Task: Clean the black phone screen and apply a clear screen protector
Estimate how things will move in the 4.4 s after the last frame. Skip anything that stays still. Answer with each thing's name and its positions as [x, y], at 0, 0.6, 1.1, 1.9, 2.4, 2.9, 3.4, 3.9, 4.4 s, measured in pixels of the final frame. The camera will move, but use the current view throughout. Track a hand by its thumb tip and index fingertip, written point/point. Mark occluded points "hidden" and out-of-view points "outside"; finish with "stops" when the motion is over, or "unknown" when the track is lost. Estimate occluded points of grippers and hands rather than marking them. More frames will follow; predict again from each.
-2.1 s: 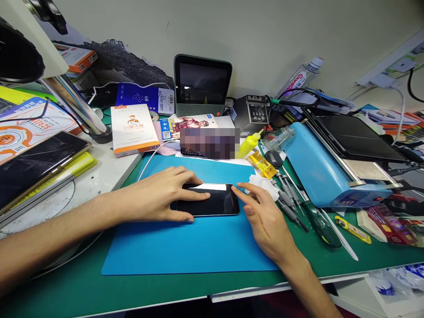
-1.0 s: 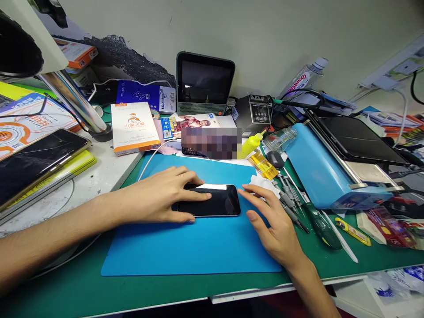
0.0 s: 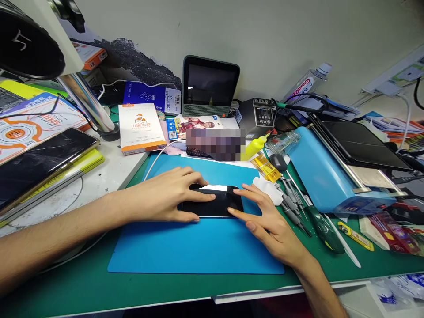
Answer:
white cleaning wipe: [268, 190] [259, 189] [235, 203] [232, 204] [234, 207] [248, 214] [231, 213] [224, 214] [225, 213]
right hand: [246, 223]/[228, 213] [261, 199]/[256, 194] [244, 216]/[229, 204] [238, 216]/[227, 209] [238, 217]/[232, 210] [253, 209]/[249, 205] [238, 226]/[230, 219] [230, 228]/[218, 217] [229, 228]/[218, 218]

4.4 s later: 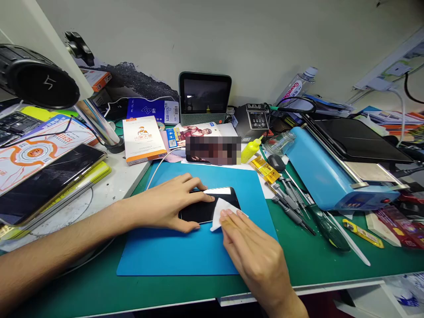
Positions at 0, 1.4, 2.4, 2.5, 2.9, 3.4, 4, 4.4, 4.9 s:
white cleaning wipe: [223, 214] [224, 208] [213, 199] [215, 210] [203, 195] [192, 193] [183, 202] [185, 198] [191, 197]
left hand: [197, 226]/[213, 201] [198, 223]/[218, 181] [198, 223]/[216, 182] [198, 224]/[215, 183] [192, 173]/[200, 174] [183, 167]/[174, 189] [182, 168]/[166, 189] stops
right hand: [228, 229]/[217, 219] [214, 236]/[224, 199] [195, 230]/[213, 193] [195, 245]/[212, 204] [180, 225]/[201, 189] [167, 225]/[190, 188] [155, 240]/[175, 197] [160, 232]/[180, 192] [166, 232]/[189, 191]

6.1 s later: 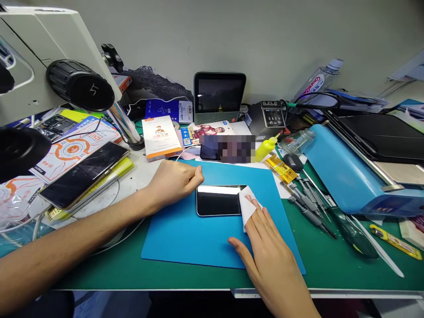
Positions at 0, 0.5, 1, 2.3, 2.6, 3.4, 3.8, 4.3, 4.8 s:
white cleaning wipe: [249, 205] [252, 192] [278, 190] stops
left hand: [200, 169]/[183, 185] [209, 188]/[212, 186] [211, 208]/[213, 196] [201, 209]/[214, 195] [197, 208]/[212, 198] stops
right hand: [228, 235]/[239, 204] [240, 211]/[241, 194] [277, 190]/[300, 164] [249, 206]/[242, 188] stops

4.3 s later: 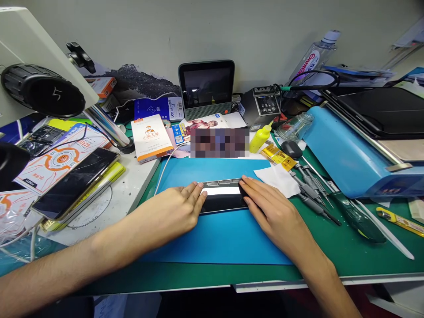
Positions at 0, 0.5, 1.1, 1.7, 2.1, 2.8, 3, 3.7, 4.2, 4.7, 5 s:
left hand: [190, 207]/[206, 194] [190, 207]/[207, 194] [189, 206]/[208, 195] [189, 207]/[207, 195] [190, 206]/[206, 194] [191, 204]/[204, 195] [195, 204]/[204, 181] [193, 212]/[203, 194] [193, 207]/[205, 191] [190, 202]/[208, 184] [187, 203]/[199, 198]

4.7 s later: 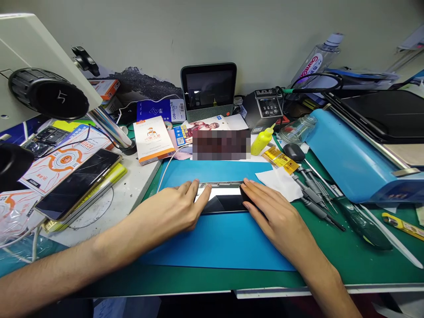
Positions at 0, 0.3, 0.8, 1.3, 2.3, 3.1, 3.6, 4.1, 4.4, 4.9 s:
clear screen protector: [221, 198] [221, 197] [221, 197] [220, 197] [229, 193] [224, 198] [220, 198] stops
left hand: [191, 205]/[209, 187] [188, 206]/[200, 200] [190, 206]/[198, 201] [190, 205]/[199, 200] [196, 204]/[200, 193] [196, 211]/[209, 180] [193, 215]/[206, 181] [198, 221]/[194, 188] [195, 216]/[193, 189] [196, 217]/[191, 191]
right hand: [248, 204]/[240, 184] [248, 204]/[238, 183] [247, 204]/[238, 184] [248, 204]/[238, 184] [251, 206]/[263, 170] [244, 208]/[243, 172] stops

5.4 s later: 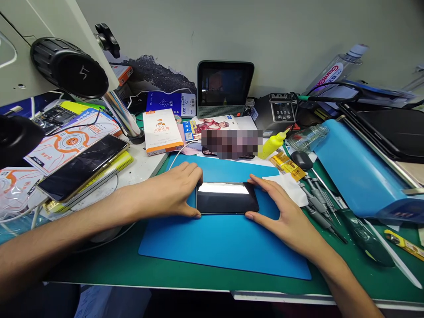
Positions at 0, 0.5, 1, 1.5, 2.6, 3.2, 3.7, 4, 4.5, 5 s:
right hand: [247, 209]/[250, 176] [249, 216]/[250, 179] [252, 217]/[252, 180] stops

